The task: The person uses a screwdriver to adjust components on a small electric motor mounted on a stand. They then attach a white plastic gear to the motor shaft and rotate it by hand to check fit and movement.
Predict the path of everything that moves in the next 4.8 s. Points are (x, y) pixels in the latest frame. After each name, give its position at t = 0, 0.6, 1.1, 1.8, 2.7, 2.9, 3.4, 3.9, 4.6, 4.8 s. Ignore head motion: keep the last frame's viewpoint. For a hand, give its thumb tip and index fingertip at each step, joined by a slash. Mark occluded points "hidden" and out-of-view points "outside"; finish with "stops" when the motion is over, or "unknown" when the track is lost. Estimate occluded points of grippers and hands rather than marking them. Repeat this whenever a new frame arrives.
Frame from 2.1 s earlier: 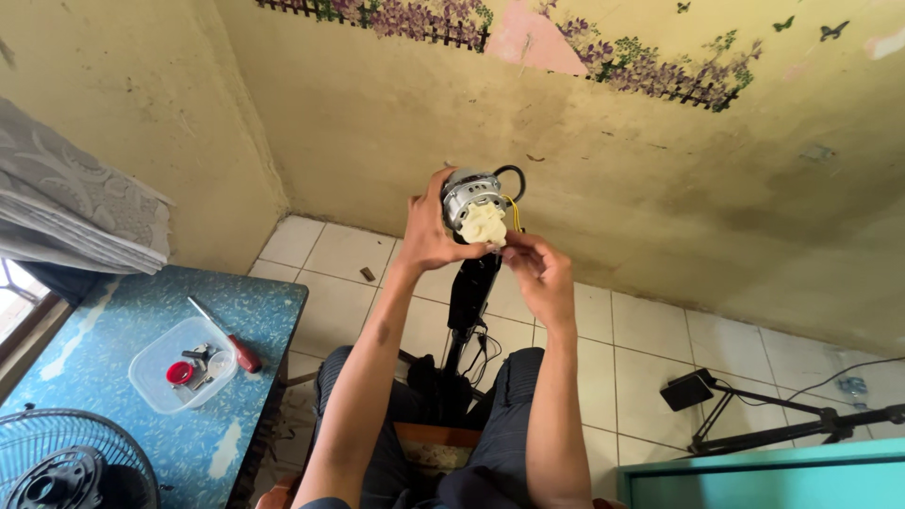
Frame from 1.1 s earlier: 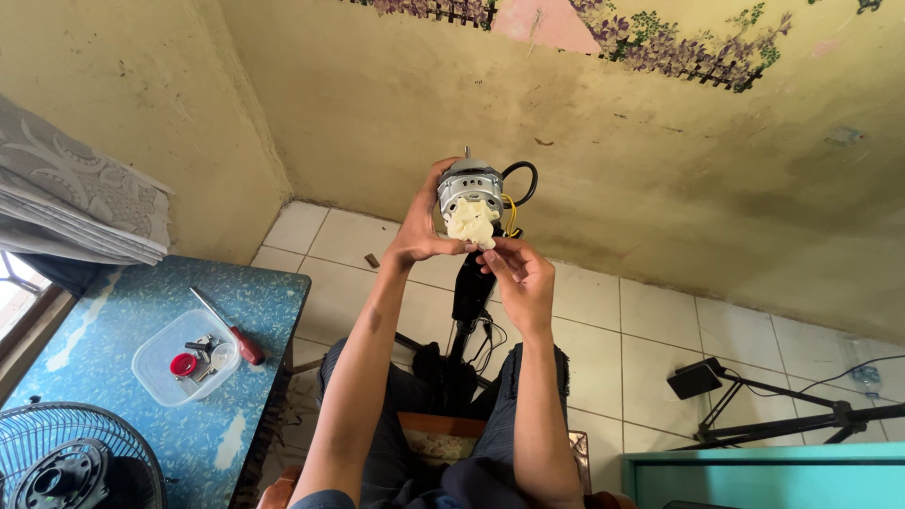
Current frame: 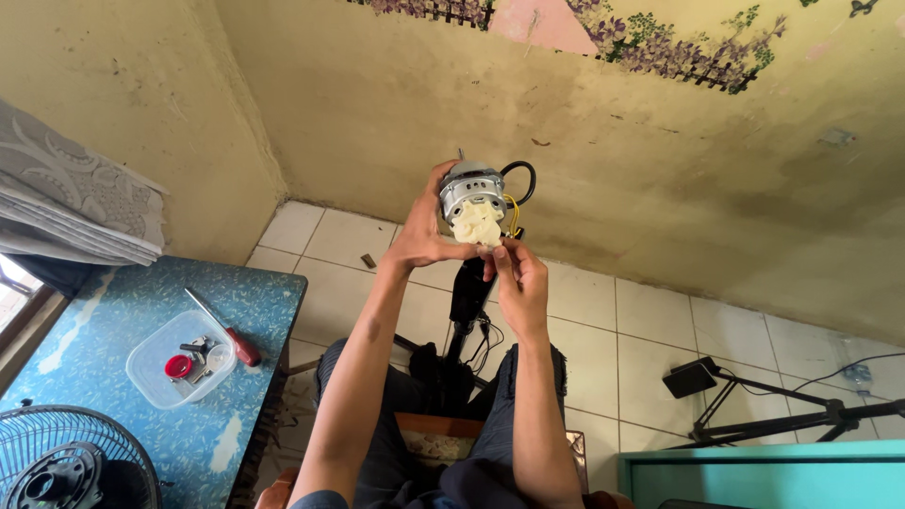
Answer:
white plastic gearbox: (477, 223) (479, 224) (479, 224) (482, 224) (447, 220) (446, 221) (462, 222) (484, 219) (496, 210) (497, 211)
left hand: (481, 249)/(465, 162) (493, 244)/(464, 168) (493, 246)/(463, 168) (495, 247)/(464, 167) (448, 242)/(454, 159) (446, 243)/(452, 162) (469, 244)/(444, 164) (498, 237)/(445, 168) (517, 225)/(443, 172) (517, 226)/(443, 172)
right hand: (499, 249)/(488, 244) (500, 247)/(484, 254) (500, 247)/(484, 254) (493, 251)/(493, 243) (508, 232)/(504, 213) (495, 220)/(485, 210) (486, 216)/(480, 204) (503, 220)/(506, 205) (495, 243)/(499, 222) (501, 238)/(500, 221)

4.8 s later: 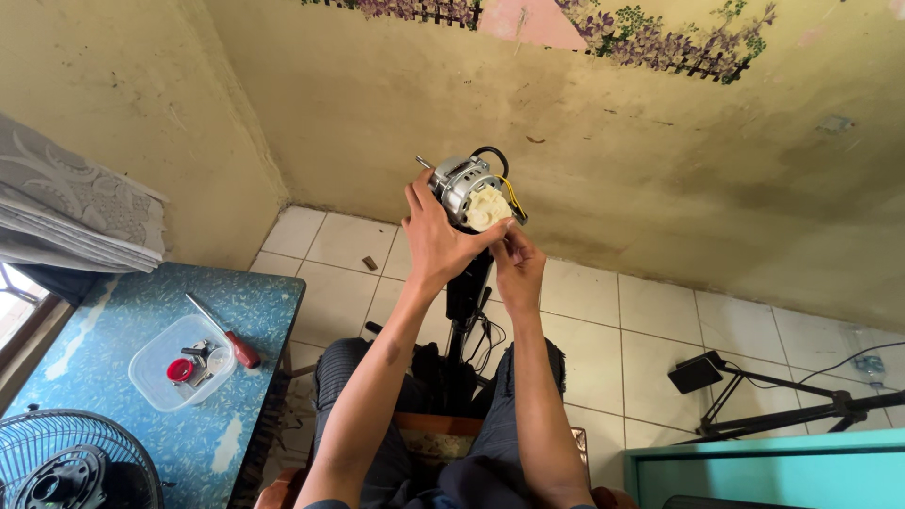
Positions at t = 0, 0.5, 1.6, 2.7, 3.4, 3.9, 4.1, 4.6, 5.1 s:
white plastic gearbox: (488, 209) (487, 209) (472, 219) (478, 221) (489, 229) (484, 217) stops
left hand: (507, 223)/(431, 171) (505, 223)/(431, 171) (486, 239)/(436, 169) (445, 197)/(439, 178) stops
right hand: (493, 235)/(492, 219) (488, 231)/(492, 216) (487, 253)/(504, 229) (465, 239)/(491, 206) (477, 251)/(505, 214) (471, 233)/(499, 201) stops

